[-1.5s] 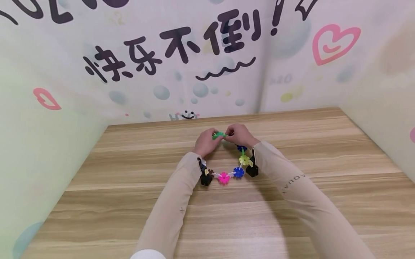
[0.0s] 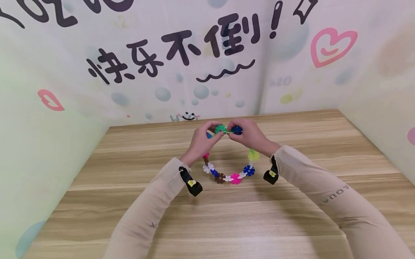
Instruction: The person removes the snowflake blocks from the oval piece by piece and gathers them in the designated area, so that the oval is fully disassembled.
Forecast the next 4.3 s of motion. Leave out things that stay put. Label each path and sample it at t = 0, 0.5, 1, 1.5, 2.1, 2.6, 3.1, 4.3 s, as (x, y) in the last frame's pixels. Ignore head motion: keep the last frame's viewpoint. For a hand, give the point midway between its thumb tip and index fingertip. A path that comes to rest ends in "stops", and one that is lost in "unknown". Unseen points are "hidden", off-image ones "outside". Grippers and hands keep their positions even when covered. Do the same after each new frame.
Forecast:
multicolored snowflake block ring: (230, 155) (233, 156) (234, 157) (234, 158) (237, 167) (229, 159) (231, 158) (234, 158)
light green snowflake block: (228, 132) (232, 135) (234, 137) (236, 137) (236, 144) (243, 136) (234, 132) (229, 132)
light blue snowflake block: (237, 130) (242, 133) (244, 135) (245, 135) (246, 141) (255, 135) (246, 130) (240, 128)
left hand: (222, 128) (226, 132) (227, 135) (227, 135) (227, 143) (210, 132) (214, 137) (226, 134)
right hand: (227, 133) (231, 136) (233, 138) (233, 138) (235, 144) (244, 139) (234, 134) (229, 133)

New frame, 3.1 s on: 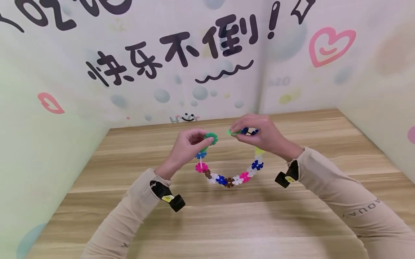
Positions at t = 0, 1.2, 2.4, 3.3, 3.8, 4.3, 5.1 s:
multicolored snowflake block ring: (230, 159) (233, 159) (233, 159) (250, 154) (250, 153) (248, 158) (247, 161)
light green snowflake block: (232, 133) (227, 133) (222, 134) (193, 120) (187, 143) (190, 161) (192, 167)
light blue snowflake block: (244, 131) (238, 128) (233, 129) (253, 124) (253, 126) (249, 132) (247, 135)
dark blue snowflake block: hidden hidden (249, 141) (268, 137) (267, 138) (263, 144) (261, 145)
light green snowflake block: hidden hidden (253, 150) (272, 146) (272, 145) (269, 151) (267, 153)
left hand: (213, 138) (224, 135) (219, 133) (193, 123) (187, 140) (190, 158) (192, 165)
right hand: (233, 135) (227, 133) (231, 129) (248, 124) (250, 126) (246, 132) (244, 135)

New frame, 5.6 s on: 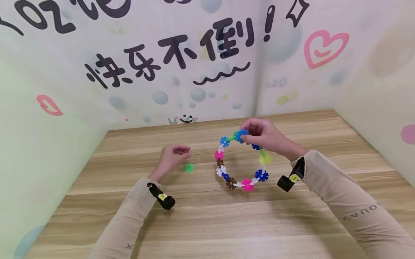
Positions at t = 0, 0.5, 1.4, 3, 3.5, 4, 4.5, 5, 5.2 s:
multicolored snowflake block ring: (243, 160) (238, 160) (237, 158) (243, 154) (250, 151) (253, 153) (253, 156) stops
light blue snowflake block: (242, 136) (236, 137) (232, 136) (218, 130) (192, 139) (182, 154) (179, 166) stops
dark blue snowflake block: (256, 146) (251, 146) (249, 144) hidden (260, 124) (261, 127) (261, 130) stops
left hand: (190, 152) (207, 141) (229, 136) (218, 131) (194, 139) (184, 154) (180, 164) stops

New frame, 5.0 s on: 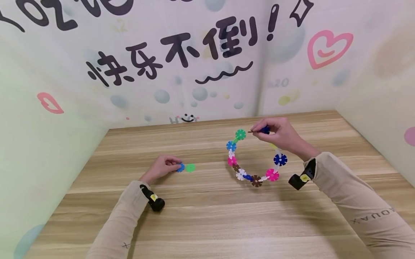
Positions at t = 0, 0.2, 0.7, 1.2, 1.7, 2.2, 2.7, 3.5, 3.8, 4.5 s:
multicolored snowflake block ring: (256, 157) (256, 157) (253, 161) (247, 164) (243, 165) (243, 166) (237, 159) (240, 160) (253, 149) (252, 158)
brown snowflake block: (253, 132) (253, 132) (249, 136) (243, 139) (239, 140) (238, 139) (230, 135) (230, 136) (207, 132) (179, 153)
dark blue snowflake block: (265, 130) (264, 130) (259, 133) (254, 136) (248, 138) (246, 137) (239, 133) (240, 135) (257, 125) (255, 135)
left hand: (180, 164) (180, 162) (190, 150) (215, 145) (234, 141) (233, 140) (228, 136) (229, 137) (209, 135) (178, 151)
right hand: (253, 134) (253, 134) (248, 138) (243, 141) (238, 143) (236, 141) (238, 133) (238, 134) (251, 126) (253, 135)

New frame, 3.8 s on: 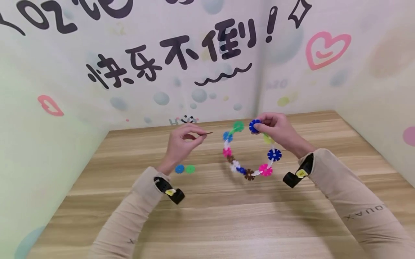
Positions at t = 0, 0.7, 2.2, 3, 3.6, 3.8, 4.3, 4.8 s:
multicolored snowflake block ring: (252, 150) (251, 159) (244, 159) (238, 164) (235, 154) (236, 152) (238, 157) (257, 153)
brown snowflake block: (206, 134) (178, 154) (185, 161) stops
dark blue snowflake block: (255, 127) (253, 136) (244, 141) (235, 144) (228, 135) (227, 133) (226, 137) (191, 133)
light green snowflake block: hidden hidden (254, 147) (245, 150) (237, 137) (238, 135) (236, 138) (258, 132)
left hand: (208, 136) (177, 153) (195, 147) (230, 144) (224, 136) (222, 135) (224, 136) (192, 132)
right hand: (250, 128) (252, 137) (243, 142) (234, 143) (237, 135) (236, 136) (235, 139) (258, 133)

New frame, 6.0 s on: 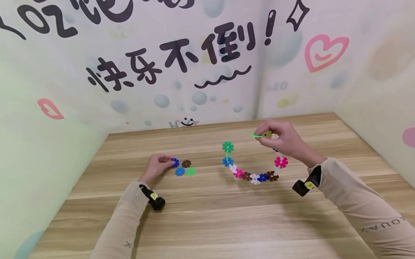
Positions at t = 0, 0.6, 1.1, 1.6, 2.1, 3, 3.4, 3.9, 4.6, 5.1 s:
multicolored snowflake block ring: (255, 158) (255, 159) (253, 161) (248, 163) (241, 165) (235, 160) (237, 161) (240, 162) (255, 150) (257, 154)
light green snowflake block: (257, 136) (257, 137) (253, 139) (247, 141) (239, 145) (233, 138) (235, 141) (235, 142) (194, 144) (178, 152)
left hand: (174, 161) (173, 161) (186, 149) (213, 144) (234, 144) (229, 138) (231, 140) (234, 142) (192, 145) (178, 151)
right hand: (257, 138) (257, 139) (253, 141) (247, 143) (241, 146) (243, 136) (242, 138) (242, 140) (262, 130) (263, 135)

